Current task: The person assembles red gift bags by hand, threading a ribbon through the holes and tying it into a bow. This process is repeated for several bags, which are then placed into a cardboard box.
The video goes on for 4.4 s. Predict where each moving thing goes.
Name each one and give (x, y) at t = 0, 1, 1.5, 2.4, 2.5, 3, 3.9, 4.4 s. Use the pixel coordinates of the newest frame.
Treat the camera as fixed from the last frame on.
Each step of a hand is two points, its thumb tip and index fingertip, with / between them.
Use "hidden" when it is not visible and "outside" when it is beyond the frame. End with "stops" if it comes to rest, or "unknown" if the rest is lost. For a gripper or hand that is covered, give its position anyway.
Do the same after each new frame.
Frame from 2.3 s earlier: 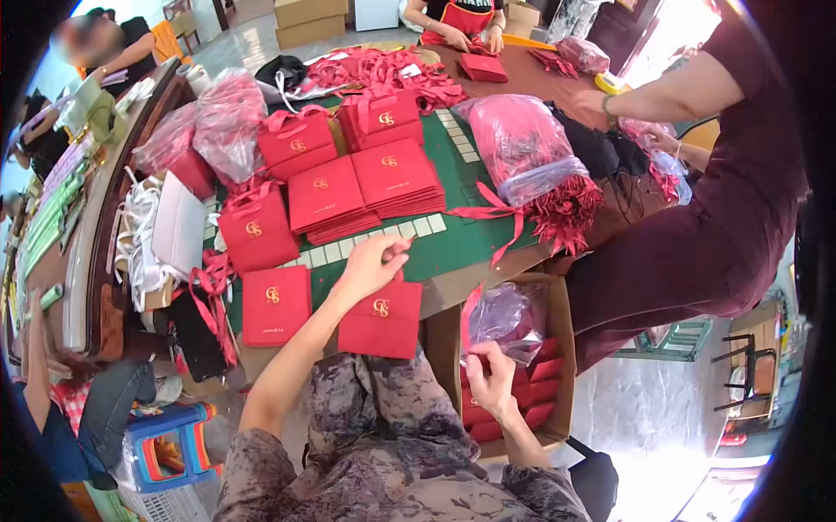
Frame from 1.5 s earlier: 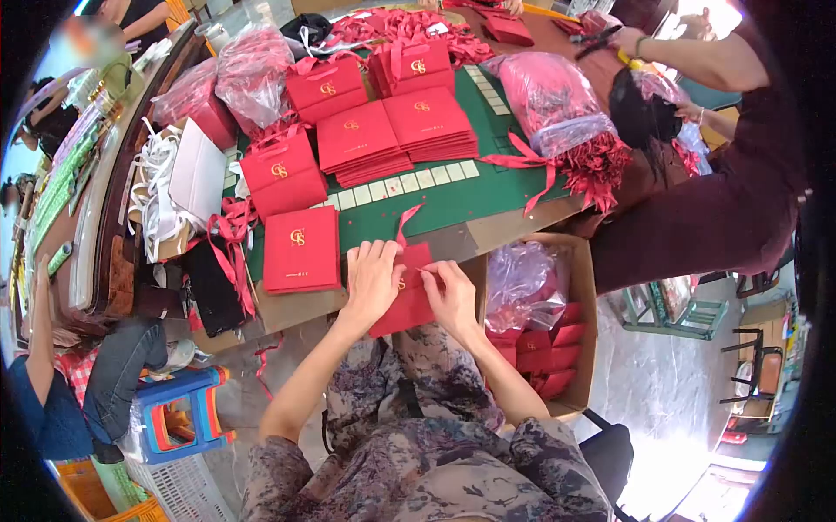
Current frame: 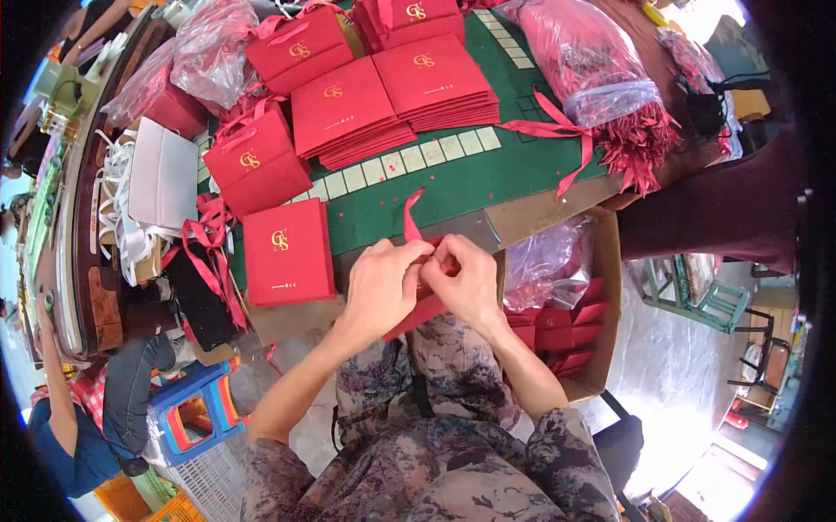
red paper gift bag with gold logo: (415, 295) (403, 305) (370, 304) (393, 260) (394, 261) (364, 255) stops
red satin ribbon: (435, 261) (436, 297) (426, 287) (435, 241) (446, 249) (438, 267) (405, 232) (418, 225)
left hand: (411, 266)/(422, 250) (408, 290)/(409, 289) (395, 268)/(385, 257) (392, 215)/(381, 207) (393, 216)/(382, 207) (445, 277)/(447, 255) (347, 240)/(344, 228) (351, 249)/(341, 222)
right hand: (431, 263)/(441, 260) (423, 275)/(415, 268) (404, 227)/(405, 223) (465, 283)/(480, 276) (492, 287)/(497, 290) (450, 277)/(453, 264) (391, 241)/(392, 231) (385, 252)/(385, 242)

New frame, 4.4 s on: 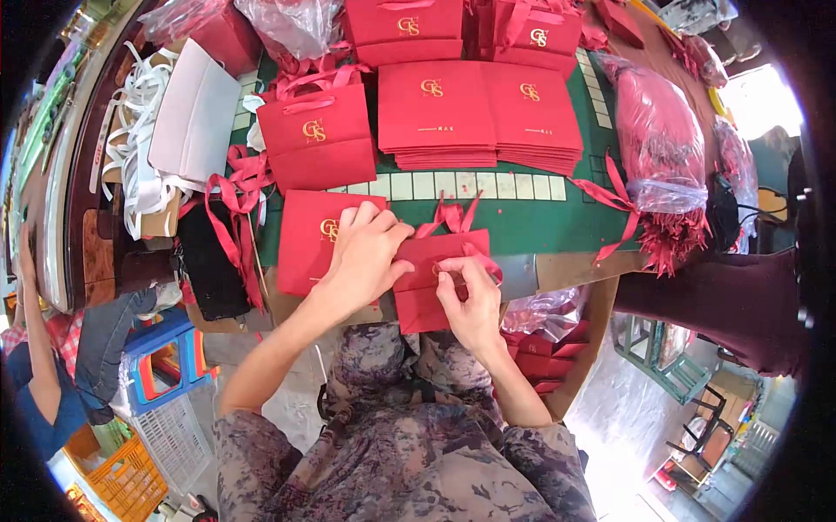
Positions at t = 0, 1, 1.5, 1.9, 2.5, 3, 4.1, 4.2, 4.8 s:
red paper gift bag with gold logo: (434, 282) (452, 286) (458, 285) (459, 287) (465, 283) (461, 298) (469, 311) stops
red satin ribbon: (483, 261) (497, 272) (498, 269) (502, 270) (501, 264) (497, 255) (477, 300) stops
left hand: (408, 263)/(406, 234) (418, 272)/(432, 253) (425, 271)/(437, 260) (429, 272)/(441, 263) (429, 268)/(437, 257) (440, 275)/(439, 262) (454, 267)/(441, 259) (453, 265)/(443, 257) (463, 234)/(460, 231)
right hand: (443, 277)/(446, 267) (441, 277)/(450, 278) (440, 278)/(450, 279) (446, 277)/(453, 281) (442, 274)/(450, 275) (456, 274)/(465, 267) (494, 216)/(488, 213) (514, 211)/(511, 209) (493, 224)/(492, 218)

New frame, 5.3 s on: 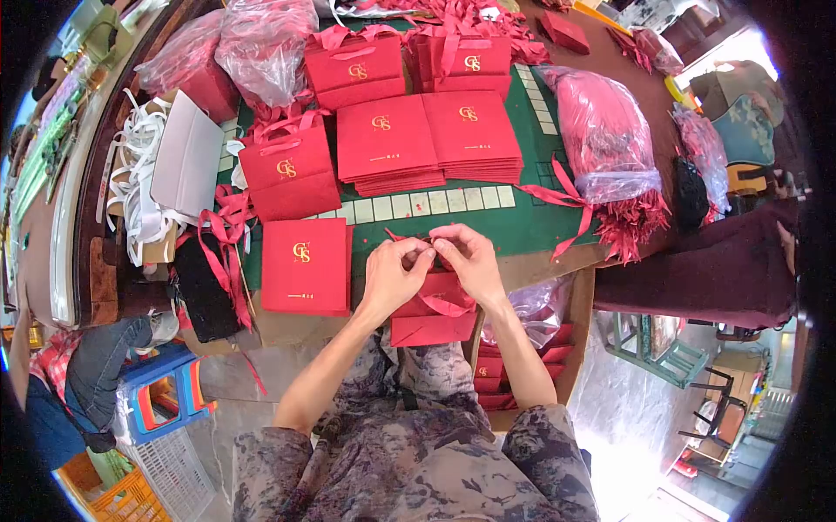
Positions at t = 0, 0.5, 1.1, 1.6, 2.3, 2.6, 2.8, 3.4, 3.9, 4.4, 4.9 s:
red paper gift bag with gold logo: (432, 308) (445, 289) (382, 252) (289, 174) stops
red satin ribbon: (445, 303) (462, 277) (381, 212) (283, 137) (282, 147) stops
red paper gift bag with gold logo: (304, 264) (304, 264) (304, 264) (304, 264) (304, 264) (306, 267) (319, 271) (402, 297) (407, 298) (409, 297) (414, 304)
red satin ribbon: hidden hidden hidden hidden (558, 201) (532, 239) (499, 261) (503, 253) (504, 253) (504, 253) (461, 291)
left hand: (428, 252)/(425, 251) (438, 308)/(416, 266) (358, 264)/(338, 227) (275, 197)/(263, 176) (281, 221)/(269, 204) (312, 250)/(296, 220) (328, 257)/(306, 231) (410, 276)/(405, 258) (413, 277)/(419, 256) (411, 279)/(418, 260) (430, 289)/(424, 275)
right hand: (439, 240)/(433, 236) (475, 209)/(468, 206) (480, 195)/(474, 183) (494, 244)/(489, 235) (524, 213)/(526, 209) (454, 275)/(454, 269) (424, 275)/(425, 269) (432, 275)/(437, 268) (433, 273)/(436, 268) (431, 270)/(439, 260) (458, 257)/(455, 248)

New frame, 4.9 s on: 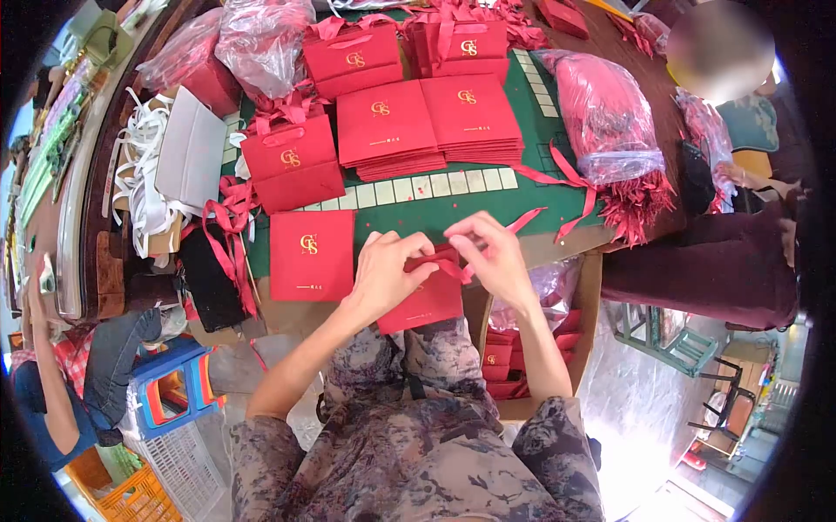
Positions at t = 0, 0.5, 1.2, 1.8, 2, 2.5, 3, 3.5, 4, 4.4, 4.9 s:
red satin ribbon: (464, 271) (498, 242) (468, 269) (460, 246) (460, 246) (455, 254) (449, 254) (451, 249) (450, 240) stops
left hand: (433, 270)/(426, 256) (432, 278)/(435, 274) (432, 281)/(435, 271) (410, 255)/(405, 225) (380, 271)/(377, 237) (374, 278)/(378, 254) (378, 272)/(387, 261) (382, 272)/(390, 263) stops
right hand: (459, 237)/(456, 228) (442, 267)/(437, 265) (443, 216)/(443, 217) (515, 206)/(518, 205) (499, 214)/(496, 205) (410, 269)/(410, 262) (406, 283)/(407, 276) (406, 280)/(410, 274) stops

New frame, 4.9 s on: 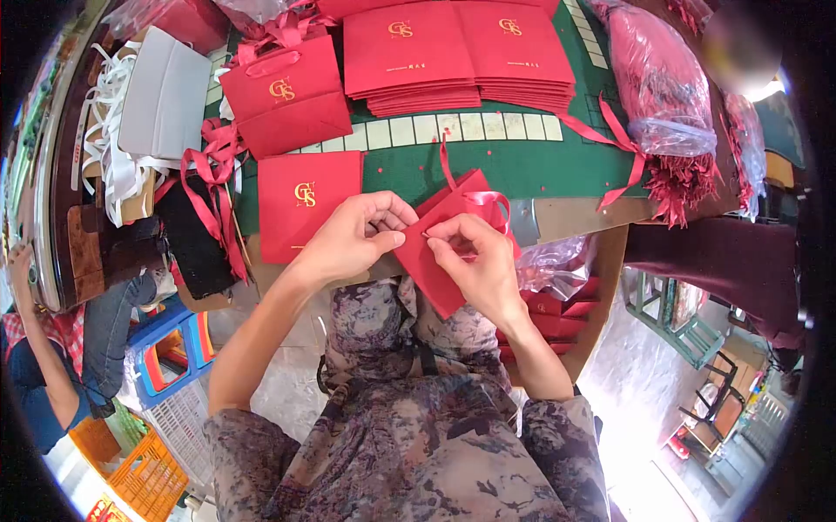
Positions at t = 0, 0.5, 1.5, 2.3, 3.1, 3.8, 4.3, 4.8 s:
red paper gift bag with gold logo: (456, 244) (460, 236) (447, 268) (453, 258) (454, 258) (474, 242) (433, 214) (437, 238)
red satin ribbon: (486, 198) (493, 193) (486, 270) (471, 245) (477, 252) (529, 153) (518, 169) (427, 138)
red satin ribbon: (592, 134) (592, 134) (592, 134) (592, 134) (592, 134) (592, 134) (618, 134) (579, 165)
left hand: (402, 240)/(411, 227) (405, 231)/(415, 219) (433, 248)/(451, 238) (439, 194)/(428, 188) (458, 194)/(451, 187) (455, 257)/(442, 210) (403, 234)/(379, 185) (474, 298)/(483, 259)
right hand: (435, 243)/(436, 236) (429, 235)/(438, 223) (448, 226)/(453, 226) (509, 159)/(515, 167) (472, 185)/(460, 180) (545, 131)/(535, 129) (584, 132)/(596, 116) (512, 190)/(523, 186)

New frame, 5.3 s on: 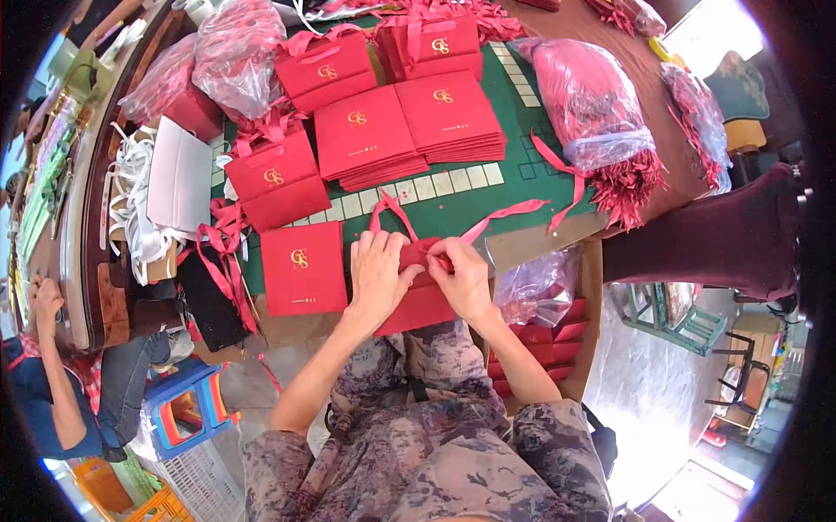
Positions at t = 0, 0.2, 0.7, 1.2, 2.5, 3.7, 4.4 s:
red paper gift bag with gold logo: (411, 287) (411, 290) (417, 292) (419, 296) (416, 304) (409, 297) (415, 301)
red satin ribbon: (388, 205) (384, 213) (389, 217) (391, 220) (395, 221) (385, 217) (390, 222)
red satin ribbon: (494, 217) (488, 220) (487, 220) (488, 228) (506, 239) (434, 253) (449, 267)
left hand: (417, 267)/(404, 246) (413, 269)/(401, 254) (413, 272)/(411, 256) (409, 272)/(416, 262) (418, 279)/(418, 275) (377, 289)/(374, 266) (378, 282)/(382, 277)
right hand: (430, 259)/(435, 249) (428, 262)/(431, 252) (429, 268)/(434, 262) (428, 269)/(433, 261) (427, 269)/(425, 268) (428, 272)/(432, 262) (415, 292)/(416, 286)

